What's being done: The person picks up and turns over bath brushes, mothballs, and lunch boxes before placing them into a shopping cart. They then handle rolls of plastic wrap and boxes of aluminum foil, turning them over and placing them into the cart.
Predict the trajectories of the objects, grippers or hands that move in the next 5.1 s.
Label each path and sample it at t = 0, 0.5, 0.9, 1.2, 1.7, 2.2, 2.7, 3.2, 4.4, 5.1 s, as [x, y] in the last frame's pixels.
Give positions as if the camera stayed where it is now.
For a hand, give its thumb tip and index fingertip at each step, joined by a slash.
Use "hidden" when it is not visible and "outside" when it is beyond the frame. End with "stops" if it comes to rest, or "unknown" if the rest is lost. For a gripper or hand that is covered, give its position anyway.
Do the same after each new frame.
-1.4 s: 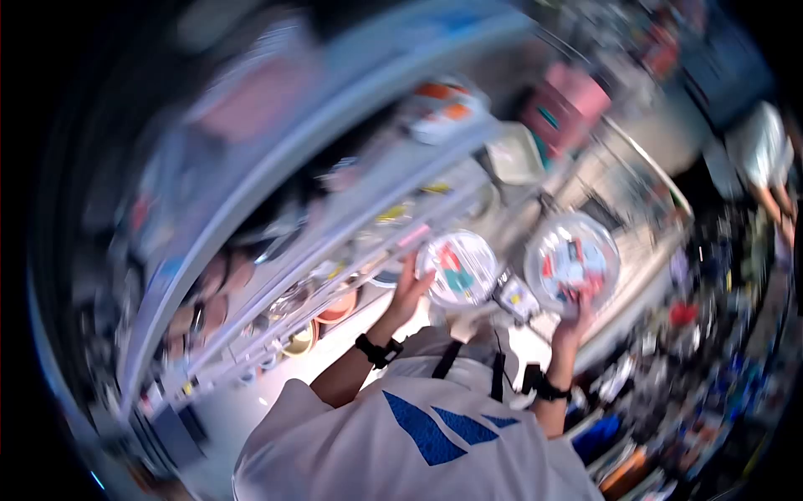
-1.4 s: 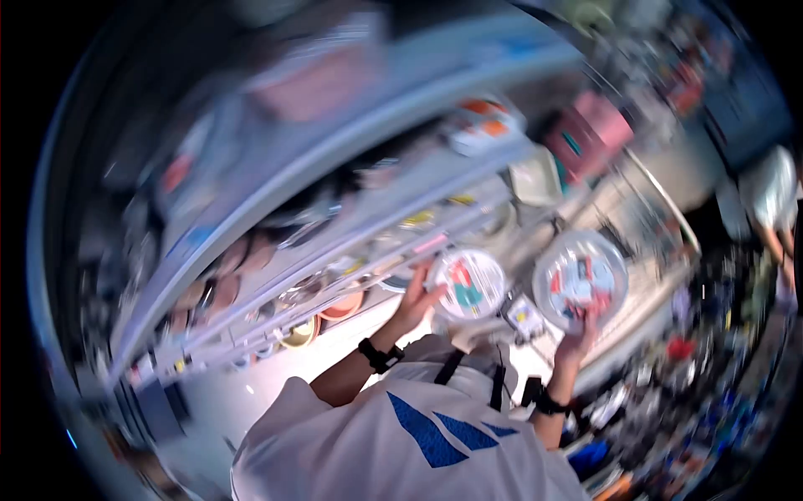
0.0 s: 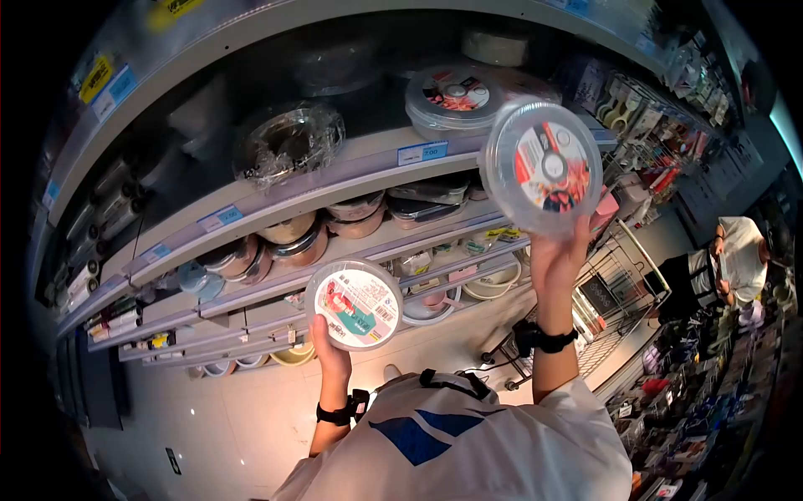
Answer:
round clear container with teal label: [355, 304] [353, 315] [350, 320] [351, 319] [358, 320] [384, 310] [470, 282] [600, 298] [520, 246] [239, 247]
large round clear container with red and black label: [542, 167] [460, 80] [435, 73] [425, 81] [427, 77] stops
left hand: [315, 313]/[326, 291] [318, 309]/[338, 291] [315, 310]/[339, 293] [316, 309]/[340, 292] [324, 311]/[348, 295] [350, 300]/[373, 288] [423, 285]/[429, 257] [454, 266]/[462, 241] [453, 244]/[444, 193] [280, 276]/[220, 278]
right hand: [584, 214]/[574, 180] [512, 73]/[526, 79] [472, 69]/[503, 72] [449, 76]/[494, 66] [420, 99]/[447, 70] [425, 269]/[429, 237] [492, 284]/[496, 262] [588, 302]/[583, 281] [555, 269]/[534, 243] [394, 289]/[377, 259]

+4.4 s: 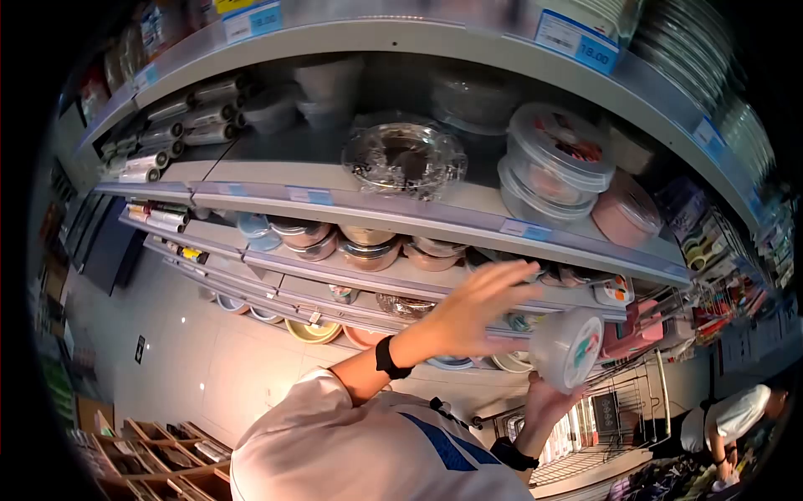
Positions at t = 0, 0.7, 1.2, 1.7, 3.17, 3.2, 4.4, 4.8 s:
round clear container with teal label: [567, 349] [323, 244] [260, 126] [298, 142] hidden hidden hidden hidden
left hand: [517, 331]/[532, 283] [347, 286]/[290, 263] [291, 145]/[247, 129] [336, 263]/[319, 232] outside/[506, 500] outside/[510, 499] [534, 445]/[547, 438] [536, 437]/[549, 428]
right hand: [586, 384]/[579, 352] [447, 349]/[442, 311] [500, 360]/[498, 345] [523, 436]/[531, 423] outside outside [592, 498]/[605, 495] [595, 488]/[606, 486]

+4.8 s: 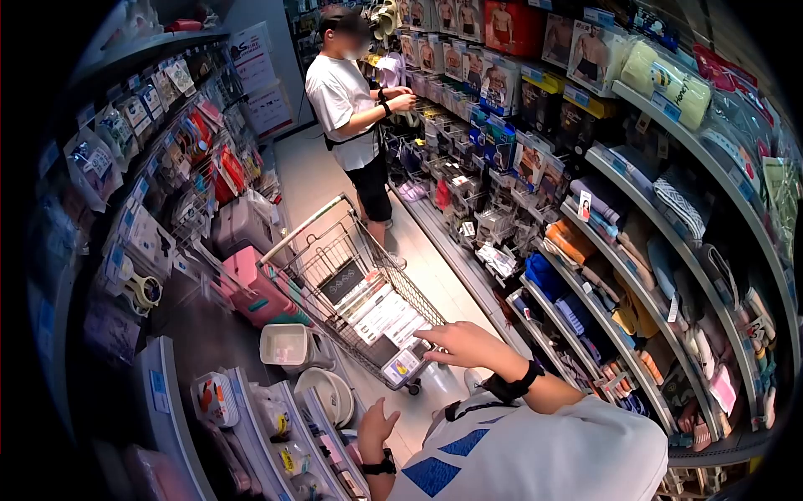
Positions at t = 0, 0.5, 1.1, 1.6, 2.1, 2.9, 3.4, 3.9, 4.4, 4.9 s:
rectangular clear box with purple and yellow label: [401, 367] [401, 367] [401, 367] [401, 367] [401, 367] [401, 367] [401, 367] [393, 363] [392, 343] [370, 342]
left hand: [399, 409]/[383, 395] [428, 395]/[411, 379] [474, 322]/[459, 309] [499, 295]/[487, 279] [469, 315]/[451, 304] [435, 322]/[421, 318] [417, 342]/[407, 343] [400, 356]/[388, 352] [397, 343]/[377, 337] [359, 350]/[355, 359]
right hand: [428, 351]/[420, 331] [441, 327]/[428, 308] [493, 267]/[484, 255] [503, 274]/[484, 267] [504, 276]/[485, 260] [465, 269]/[449, 254] [440, 288]/[432, 274] [407, 288]/[408, 284] [408, 289]/[411, 285] [417, 303]/[419, 292]

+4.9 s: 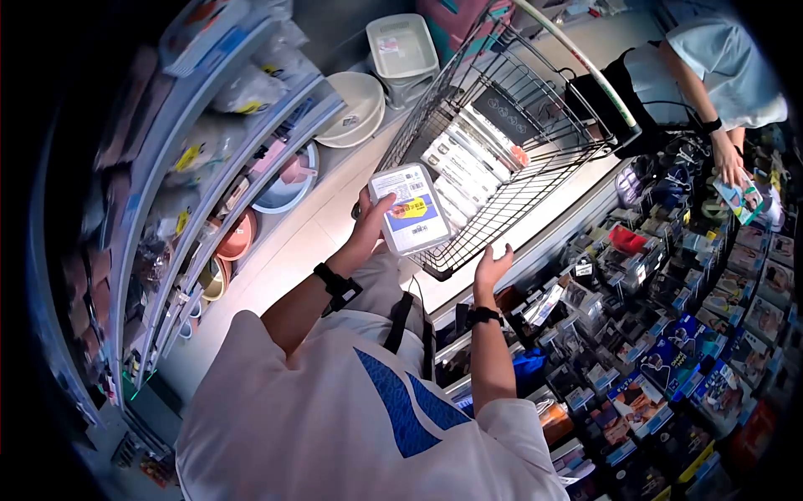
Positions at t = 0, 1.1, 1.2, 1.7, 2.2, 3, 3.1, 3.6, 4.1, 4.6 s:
rectangular clear box with purple and yellow label: [409, 209] [94, 383] [78, 400] [77, 396] [88, 394] [117, 387] [116, 385] [110, 392] [106, 400] [106, 399]
left hand: [392, 194]/[381, 183] [108, 394]/[82, 366] [94, 403]/[73, 389] [91, 429]/[87, 416] unknown
right hand: [487, 243]/[504, 241] [131, 366]/[122, 330] [118, 373]/[103, 351] [119, 357]/[109, 346] [126, 364]/[117, 354] [117, 389]/[102, 350] [117, 387]/[102, 350] [130, 421]/[95, 356] [119, 408]/[100, 342] [118, 405]/[98, 342]

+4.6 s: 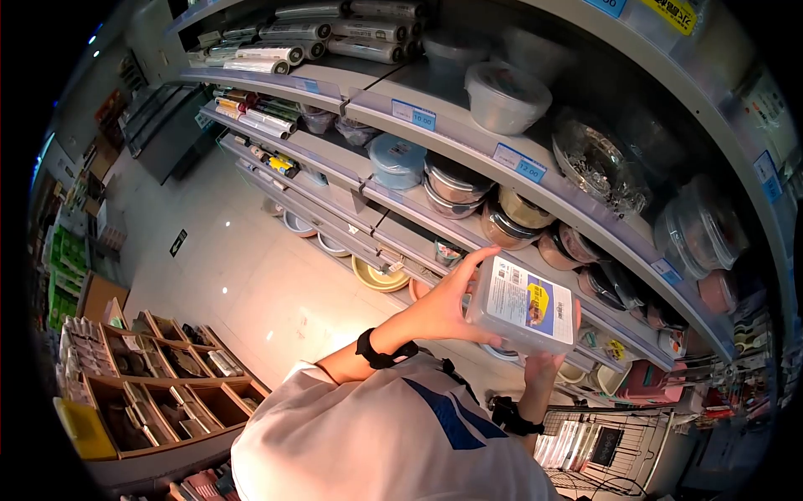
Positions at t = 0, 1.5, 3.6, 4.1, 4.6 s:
rectangular clear box with purple and yellow label: [524, 304] [418, 76] stops
wire shopping cart: [596, 448] [596, 448] hidden [549, 434] [505, 418]
left hand: [496, 342]/[498, 250] [386, 68]/[376, 43] unknown
right hand: [542, 350]/[570, 303] [549, 351]/[562, 333] unknown

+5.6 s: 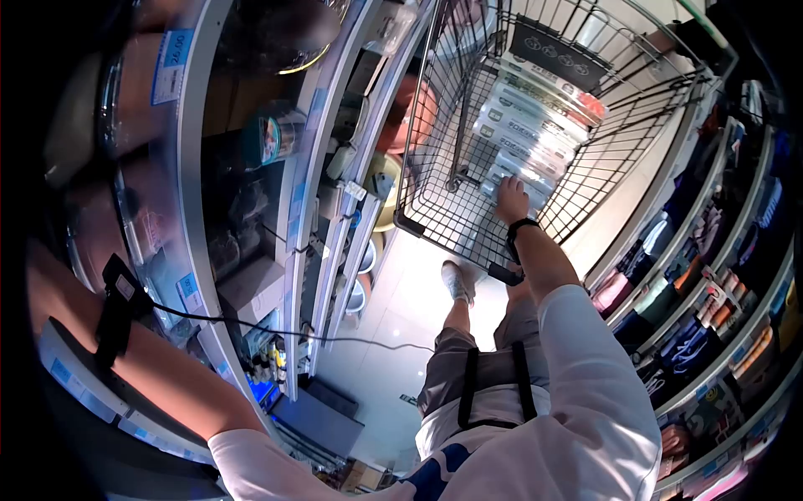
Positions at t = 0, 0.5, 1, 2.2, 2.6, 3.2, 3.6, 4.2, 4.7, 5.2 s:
white plastic bag roll with green label: [507, 197] [462, 240] [464, 274] [280, 419] [280, 435] [297, 453] [252, 470] [106, 410] [137, 454] hidden
white plastic bag roll with green label: [518, 179] [471, 227] [416, 334] [259, 499] [211, 496] [128, 415] [129, 416] [129, 416] [129, 416] hidden
right hand: [502, 196]/[506, 180] [450, 251]/[459, 215] [400, 361]/[416, 311] outside/[241, 490] outside [132, 432]/[126, 426] outside [106, 422]/[97, 429] [173, 478]/[162, 477] [408, 326]/[412, 317]

